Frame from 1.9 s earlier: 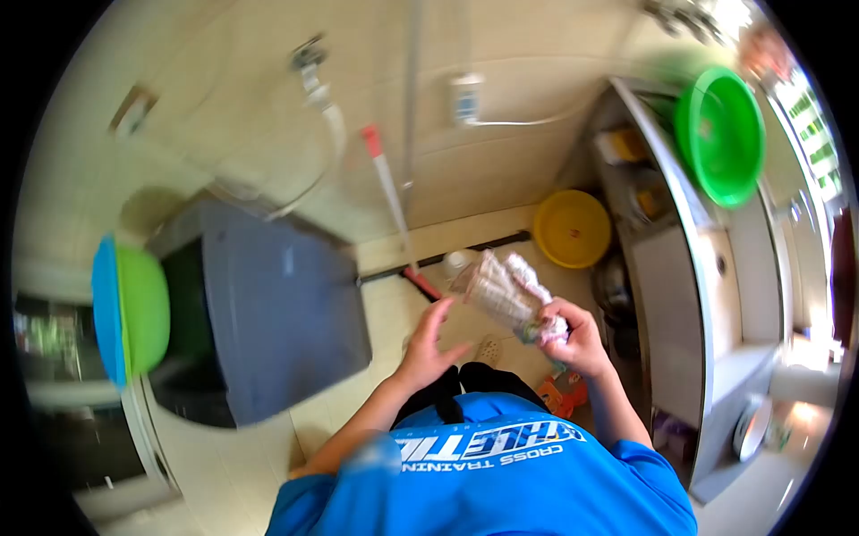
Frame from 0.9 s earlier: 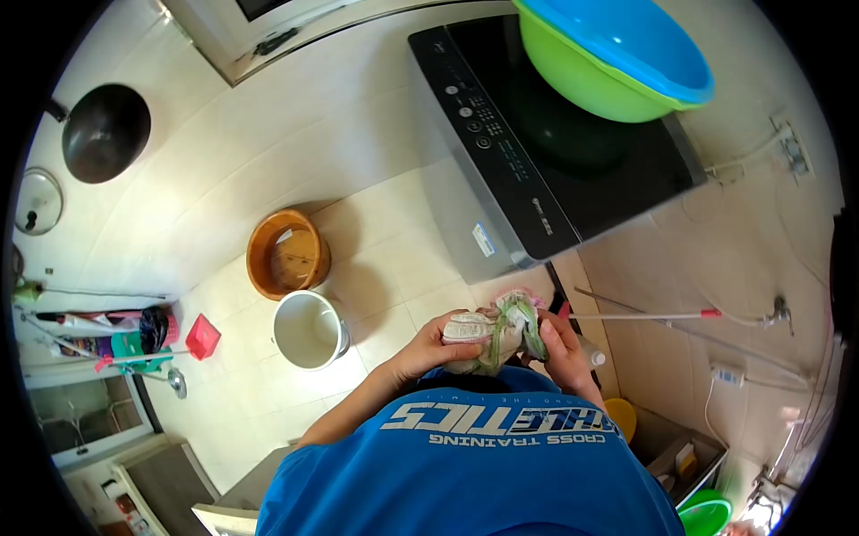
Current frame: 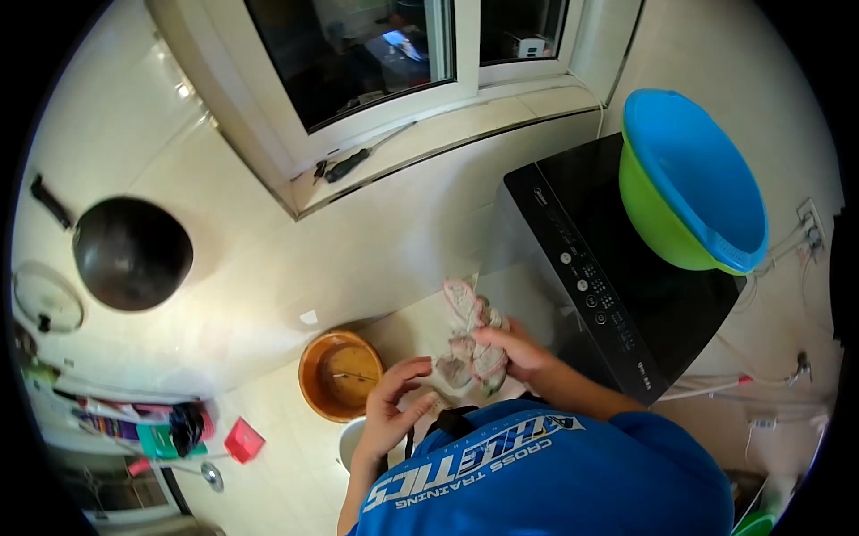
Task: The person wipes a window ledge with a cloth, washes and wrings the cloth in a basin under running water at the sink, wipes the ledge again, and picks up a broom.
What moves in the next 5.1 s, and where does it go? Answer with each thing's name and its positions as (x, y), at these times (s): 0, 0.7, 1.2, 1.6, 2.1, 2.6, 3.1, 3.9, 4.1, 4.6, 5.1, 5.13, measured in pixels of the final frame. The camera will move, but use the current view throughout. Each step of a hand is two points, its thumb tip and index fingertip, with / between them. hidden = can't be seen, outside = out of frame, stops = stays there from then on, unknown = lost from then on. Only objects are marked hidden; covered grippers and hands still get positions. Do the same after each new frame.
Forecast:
white cloth with green and pink trim: (472, 342) (578, 73) (585, 91) (552, 94) (576, 91) (591, 84) (581, 92) (537, 93) (543, 96) (540, 93) (592, 94) (591, 95)
left hand: (437, 400)/(433, 369) (447, 130)/(451, 115) (453, 139)/(453, 126) (455, 140)/(453, 129) (455, 142)/(454, 130) (456, 141)/(453, 130) (454, 140)/(452, 131) (502, 105)/(506, 101) (513, 103)/(516, 103) (501, 105)/(500, 105) (477, 124)/(479, 118) (478, 123)/(481, 117)
right hand: (480, 335)/(466, 313) (576, 72)/(592, 74) (585, 92)/(591, 86) (549, 101)/(562, 93) (569, 98)/(579, 89) (588, 83)/(591, 82) (572, 89)/(577, 90) (541, 92)/(540, 90) (548, 92)/(544, 91) (544, 93)/(545, 91) (579, 89)/(589, 92) (580, 89)/(589, 92)

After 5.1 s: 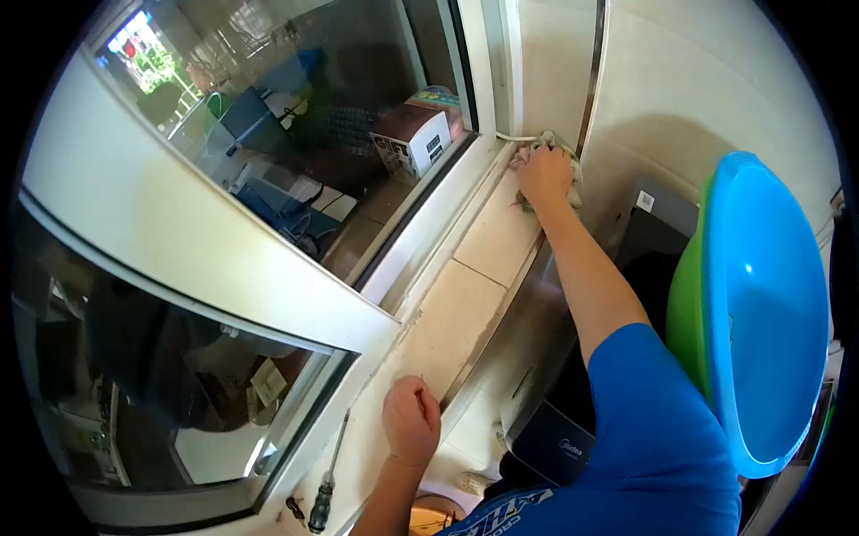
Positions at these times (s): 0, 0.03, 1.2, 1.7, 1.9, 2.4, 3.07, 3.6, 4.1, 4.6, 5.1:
white cloth with green and pink trim: (548, 161) (547, 162) (444, 324) (559, 170) (504, 209) (535, 175) (540, 169) (482, 251) (479, 217) (468, 241) (426, 307)
right hand: (526, 163)/(541, 158) (526, 162)/(541, 157) (456, 323)/(454, 301) (522, 171)/(537, 167) (492, 220)/(501, 205) (517, 180)/(526, 164) (518, 175)/(521, 159) (475, 251)/(479, 229) (455, 215)/(460, 196) (439, 239)/(460, 212) (424, 284)/(418, 268)

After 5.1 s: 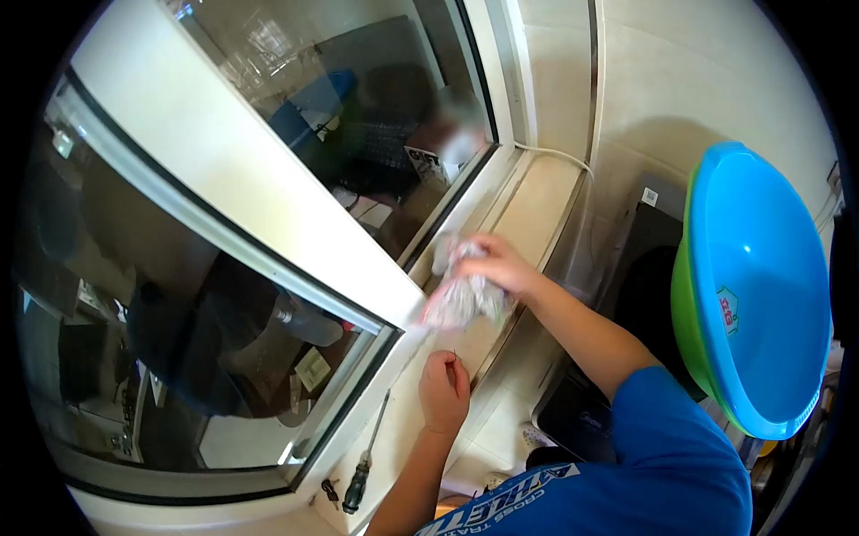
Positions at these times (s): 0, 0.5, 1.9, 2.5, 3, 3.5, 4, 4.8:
white cloth with green and pink trim: (460, 288) (477, 202) (524, 217) (516, 215) (544, 185) (548, 181) (480, 275) (489, 278)
left hand: (458, 363)/(452, 359) (456, 361)/(454, 356) (455, 361)/(452, 358) (455, 363)/(453, 359) (456, 362)/(452, 357) (455, 362)/(451, 358) (455, 360)/(450, 356) (461, 328)/(455, 319)
right hand: (459, 268)/(453, 256) (465, 216)/(475, 195) (524, 218)/(522, 197) (520, 222)/(524, 202) (531, 195)/(533, 182) (524, 189)/(534, 180) (487, 282)/(485, 269) (485, 313)/(483, 289)

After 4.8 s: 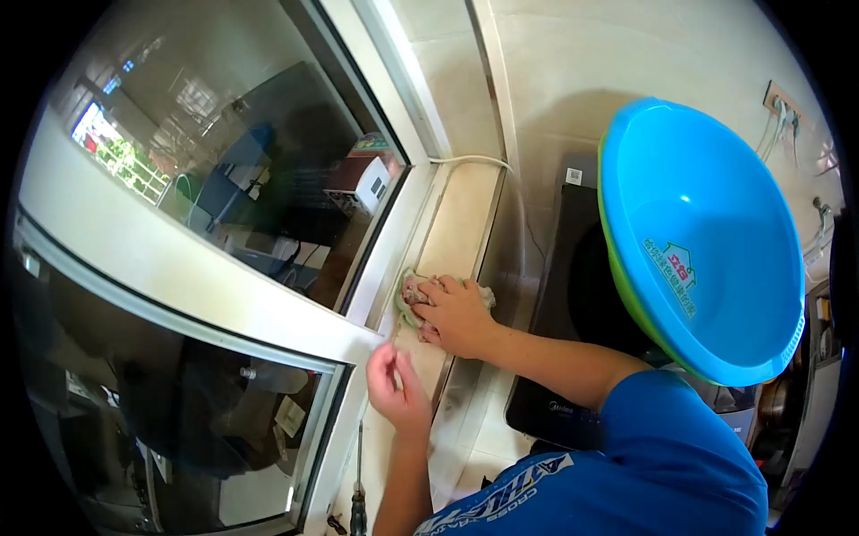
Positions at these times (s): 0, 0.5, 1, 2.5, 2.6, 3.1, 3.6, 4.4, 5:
white cloth with green and pink trim: (423, 299) (477, 295) (457, 289) (390, 357) (390, 361) (393, 361) (359, 502) outside (369, 506)
screwdriver with black and green handle: (358, 490) hidden hidden (363, 499) (368, 508) (357, 520) outside outside outside
bunch of black-headed keys: (336, 525) (336, 525) (336, 525) (336, 525) (336, 525) outside outside outside outside
left hand: (401, 353)/(394, 345) (453, 189)/(456, 185) (435, 203)/(439, 186) (369, 494)/(357, 480) (372, 508)/(361, 492) (360, 534)/(349, 525) outside outside outside
right hand: (427, 332)/(419, 310) (434, 320)/(427, 306) (433, 317)/(426, 304) (394, 381)/(395, 361) (394, 382)/(395, 361) (397, 379)/(403, 359) (365, 515)/(356, 501) outside (343, 483)/(335, 492)

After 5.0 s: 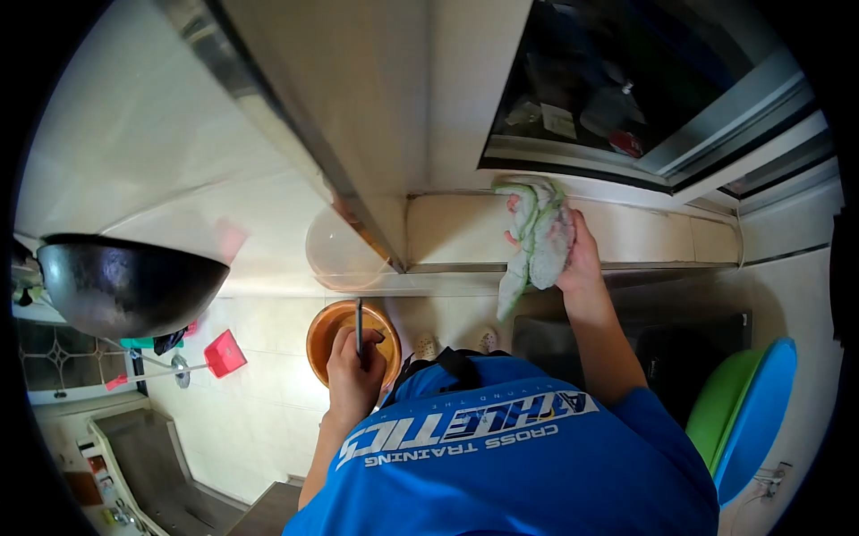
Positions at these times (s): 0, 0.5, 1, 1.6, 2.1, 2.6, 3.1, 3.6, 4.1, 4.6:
white cloth with green and pink trim: (537, 239) (565, 232) (424, 218) (433, 250) (424, 245) (424, 212) (520, 217) (572, 230) (656, 246) (669, 250)
screwdriver with black and green handle: (360, 343) (373, 335) (355, 353) (359, 339) (345, 342) (343, 345) (358, 347) (405, 326) (423, 326) (409, 345)
bunch of black-headed keys: (374, 338) (395, 329) (374, 344) (376, 332) (366, 330) (373, 331) (393, 328) (444, 307) (464, 309) (448, 325)
left hand: (373, 347)/(374, 338) (387, 341)/(392, 333) (371, 357)/(372, 349) (373, 344)/(374, 335) (362, 346)/(362, 335) (368, 344)/(367, 336) (384, 341)/(385, 334) (425, 320)/(432, 313) (444, 321)/(452, 315) (428, 335)/(435, 328)
right hand: (572, 203)/(531, 191) (586, 209)/(594, 198) (435, 241)/(431, 203) (438, 283)/(421, 268) (416, 277)/(418, 263) (419, 237)/(417, 207) (505, 229)/(517, 207) (567, 228)/(576, 208) (662, 223)/(671, 217) (690, 223)/(688, 222)

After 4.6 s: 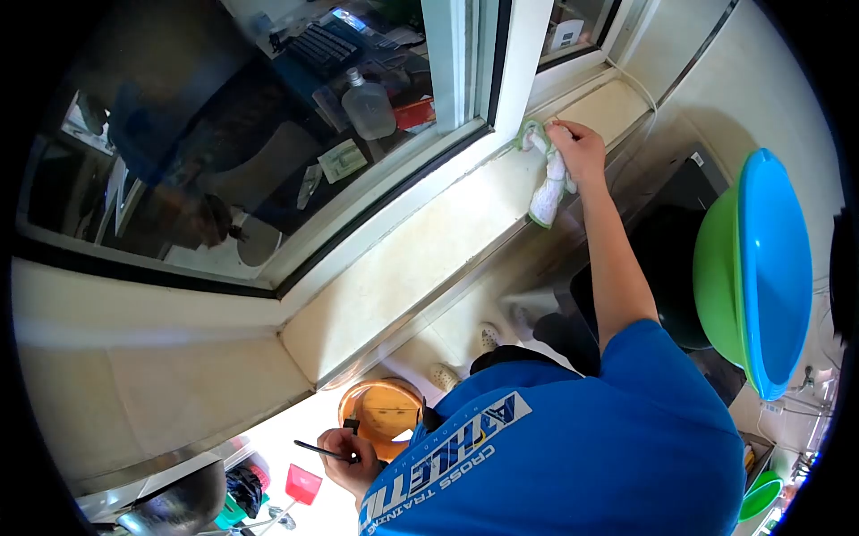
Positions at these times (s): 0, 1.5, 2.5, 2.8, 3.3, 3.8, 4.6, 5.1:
white cloth with green and pink trim: (548, 174) (484, 210) (535, 195) (472, 155) (323, 266) (332, 401) (502, 216) (605, 122)
screwdriver with black and green handle: (336, 454) (331, 424) (337, 444) (333, 449) (319, 472) (314, 462) (306, 445) (362, 390)
bunch of black-headed keys: (350, 426) (353, 388) (351, 411) (347, 420) (328, 442) (331, 456) (349, 422) (386, 358)
left hand: (350, 435)/(346, 432) (351, 404)/(349, 401) (351, 425)/(348, 422) (347, 432)/(343, 429) (334, 453)/(326, 452) (334, 469)/(329, 466) (345, 438)/(342, 430) (378, 375)/(380, 364)
right hand: (547, 129)/(549, 127) (474, 213)/(489, 180) (541, 160)/(520, 136) (460, 151)/(478, 138) (298, 300)/(308, 264) (288, 363)/(281, 367) (497, 197)/(499, 169) (607, 111)/(618, 99)

